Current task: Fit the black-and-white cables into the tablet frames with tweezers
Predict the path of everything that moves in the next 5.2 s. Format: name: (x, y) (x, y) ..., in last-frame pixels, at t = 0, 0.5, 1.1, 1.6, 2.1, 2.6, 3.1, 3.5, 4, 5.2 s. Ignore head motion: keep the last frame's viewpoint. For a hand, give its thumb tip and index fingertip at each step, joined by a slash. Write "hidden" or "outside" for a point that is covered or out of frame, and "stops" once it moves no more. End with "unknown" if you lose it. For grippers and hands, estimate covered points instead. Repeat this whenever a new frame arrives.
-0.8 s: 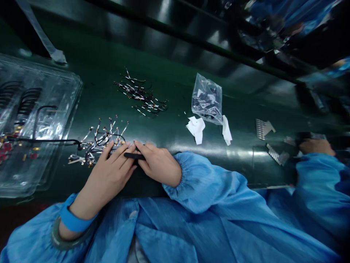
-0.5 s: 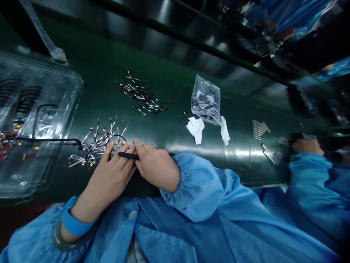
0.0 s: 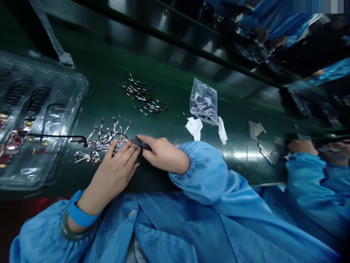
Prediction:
black tweezers: (141, 144) (144, 149) (176, 106) (152, 132) (147, 140) (185, 108) (182, 96) (163, 127) (166, 130) (149, 159)
thin black-and-white cable: hidden hidden (140, 129) (140, 129) (155, 129) (157, 139) (159, 141) (154, 143) (146, 145) hidden
thin black-and-white cable: (125, 137) (125, 137) (163, 104) hidden hidden hidden hidden hidden hidden hidden
left hand: (136, 162)/(141, 148) (137, 161)/(140, 152) (129, 156)/(135, 146) (127, 149)/(128, 140) (127, 155)/(131, 144) (163, 161)/(164, 144) (160, 151)/(160, 135) (161, 163)/(160, 159) (155, 168)/(155, 165) (139, 163)/(149, 158)
right hand: (143, 150)/(136, 135) (144, 149)/(135, 137) (177, 109)/(171, 102) (154, 134)/(144, 126) (150, 142)/(149, 128) (182, 109)/(179, 111) (182, 99)/(181, 98) (164, 129)/(160, 127) (162, 134)/(160, 130) (151, 155)/(141, 146)

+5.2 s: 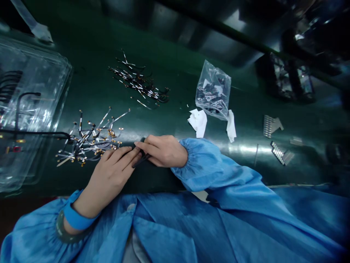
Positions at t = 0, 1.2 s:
black tweezers: (142, 158) (154, 124)
left hand: (129, 163)/(141, 157) (113, 159)/(121, 146)
right hand: (145, 153)/(134, 143) (160, 122)/(153, 109)

